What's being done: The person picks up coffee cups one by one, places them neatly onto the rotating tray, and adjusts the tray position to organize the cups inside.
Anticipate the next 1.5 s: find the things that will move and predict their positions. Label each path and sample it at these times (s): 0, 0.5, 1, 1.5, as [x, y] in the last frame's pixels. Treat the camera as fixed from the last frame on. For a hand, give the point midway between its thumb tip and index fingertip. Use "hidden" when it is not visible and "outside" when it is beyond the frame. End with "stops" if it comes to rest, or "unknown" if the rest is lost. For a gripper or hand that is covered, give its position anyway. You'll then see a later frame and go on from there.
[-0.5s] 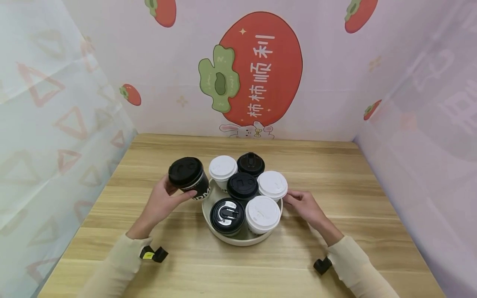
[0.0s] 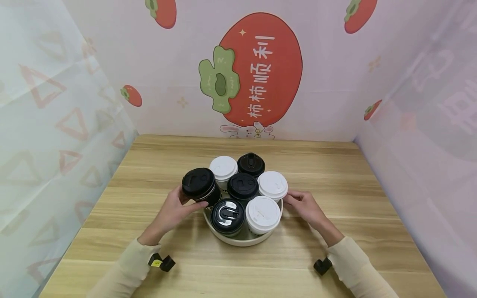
black coffee cup with black lid: [201, 188] [208, 193] stops

